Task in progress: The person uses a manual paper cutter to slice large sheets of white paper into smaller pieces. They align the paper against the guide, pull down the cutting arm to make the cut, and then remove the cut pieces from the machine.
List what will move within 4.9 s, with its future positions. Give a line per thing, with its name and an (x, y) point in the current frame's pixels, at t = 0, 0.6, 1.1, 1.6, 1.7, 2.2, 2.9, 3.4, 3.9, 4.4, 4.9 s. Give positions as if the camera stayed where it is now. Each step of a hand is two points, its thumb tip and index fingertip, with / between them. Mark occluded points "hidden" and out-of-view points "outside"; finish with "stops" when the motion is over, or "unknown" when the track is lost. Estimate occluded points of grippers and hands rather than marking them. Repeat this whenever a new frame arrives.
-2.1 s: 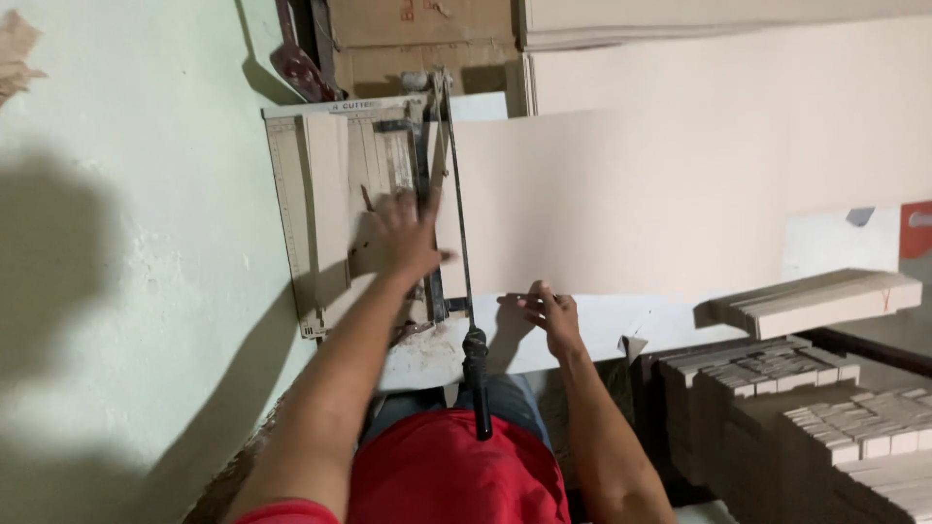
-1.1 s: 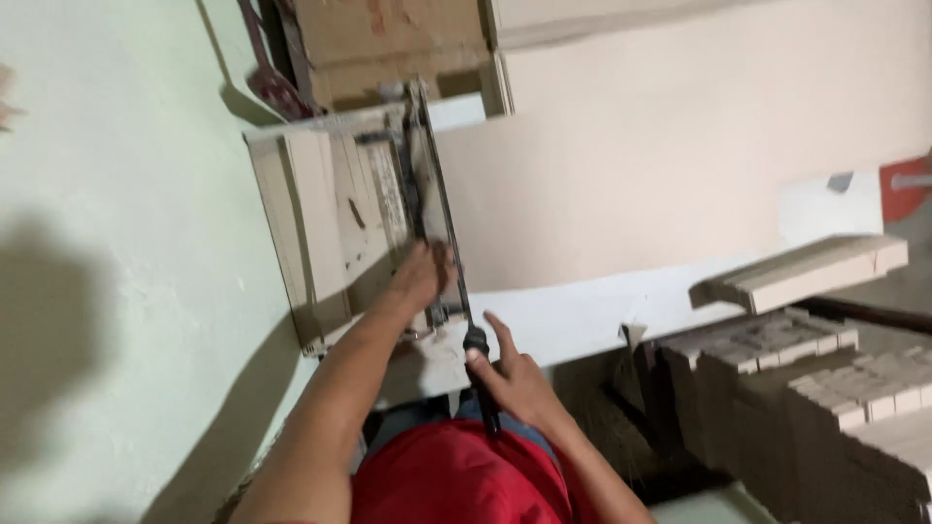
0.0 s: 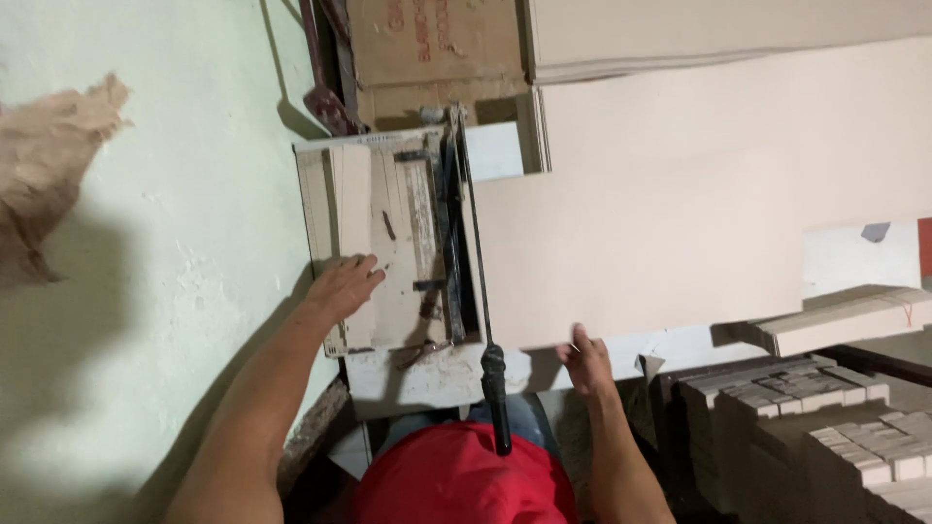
cutter blade arm with black handle: (485, 309) (485, 309) (479, 278) (481, 308) (481, 308) (481, 308) (479, 286) (478, 271) (484, 306) stops
large off-white paper sheet: (638, 247) (619, 223) (627, 226) (627, 226) (630, 230) (610, 233) (610, 222) (614, 221) (614, 221) (596, 239) (594, 225)
cut paper strip: hidden hidden (465, 232) (417, 239) (367, 232) (353, 241) (355, 238) (355, 238) (355, 238) hidden hidden
cut paper strip: hidden hidden hidden hidden hidden hidden hidden (465, 224) (452, 242) (358, 240) (357, 242)
left hand: (369, 295)/(374, 280) (463, 290)/(453, 237) (464, 293)/(457, 236) (448, 315)/(444, 319) (412, 309)/(413, 315) (392, 297)/(396, 285) (462, 294)/(455, 233) (461, 291)/(455, 232) (472, 311)/(463, 317) (371, 301)/(380, 298) (468, 298)/(448, 249)
right hand: (574, 327)/(575, 341) (524, 313)/(526, 330) (487, 372)/(495, 338) (572, 306)/(585, 314) (592, 297)/(598, 313) (563, 305)/(561, 312) (475, 382)/(497, 344) (487, 373)/(498, 338) (551, 322)/(568, 320) (553, 319)/(553, 325) (526, 316)/(526, 336)

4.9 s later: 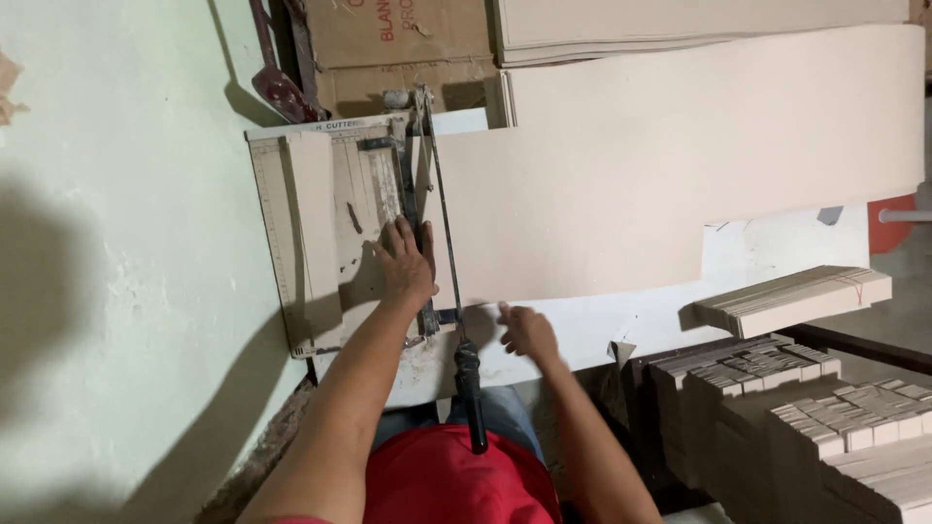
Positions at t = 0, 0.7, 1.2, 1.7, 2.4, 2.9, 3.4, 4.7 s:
cutter blade arm with black handle: (456, 294) (448, 282) (454, 295) (451, 298) (451, 275) (448, 266) (465, 307) (456, 285)
large off-white paper sheet: (565, 210) (567, 224) (589, 219) (568, 234) (553, 210) (563, 224) (563, 224) (662, 247)
cut paper strip: hidden hidden (430, 224) (312, 226) (314, 234) (314, 234) (314, 234) hidden
cut paper strip: hidden hidden hidden hidden hidden (431, 225) (441, 224) (325, 226)
left hand: (438, 286)/(417, 237) (439, 290)/(426, 224) (422, 257)/(433, 249) (340, 303)/(354, 290) (437, 290)/(416, 237) (438, 288)/(424, 223) (449, 279)/(447, 274) (343, 254)/(278, 214)
right hand: (498, 303)/(498, 323) (458, 376)/(471, 332) (476, 352)/(485, 324) (548, 308)/(552, 322) (436, 379)/(471, 324) (457, 364)/(468, 327) (482, 366)/(487, 329) (742, 325)/(710, 317)

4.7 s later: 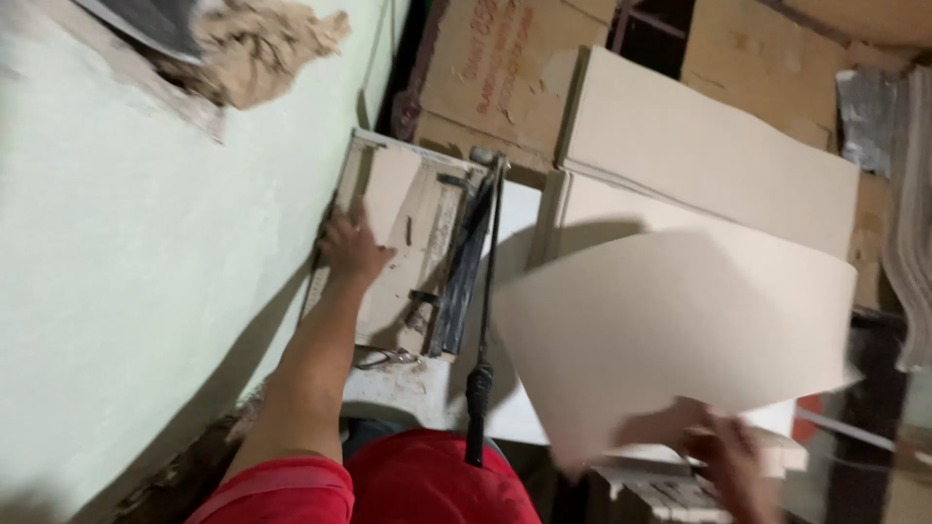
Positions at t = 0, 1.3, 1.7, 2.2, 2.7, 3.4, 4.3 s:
cutter blade arm with black handle: (486, 320) (486, 320) (486, 320) (486, 320) (486, 320) (490, 294) (478, 321)
large off-white paper sheet: (670, 342) (640, 312) (585, 328) (566, 289) (563, 272) (562, 268) (580, 282)
left hand: (400, 252)/(365, 198) (323, 426)/(315, 408) (354, 411)/(349, 391) (409, 358)/(408, 344) (455, 301)/(468, 252) (443, 305)/(461, 252) (434, 324)/(421, 329)
right hand: (708, 429)/(684, 415) (583, 377)/(584, 394) (514, 387)/(520, 400) (477, 337)/(471, 354) (480, 324)/(472, 342) (452, 380)/(494, 353) (521, 353)/(516, 356)

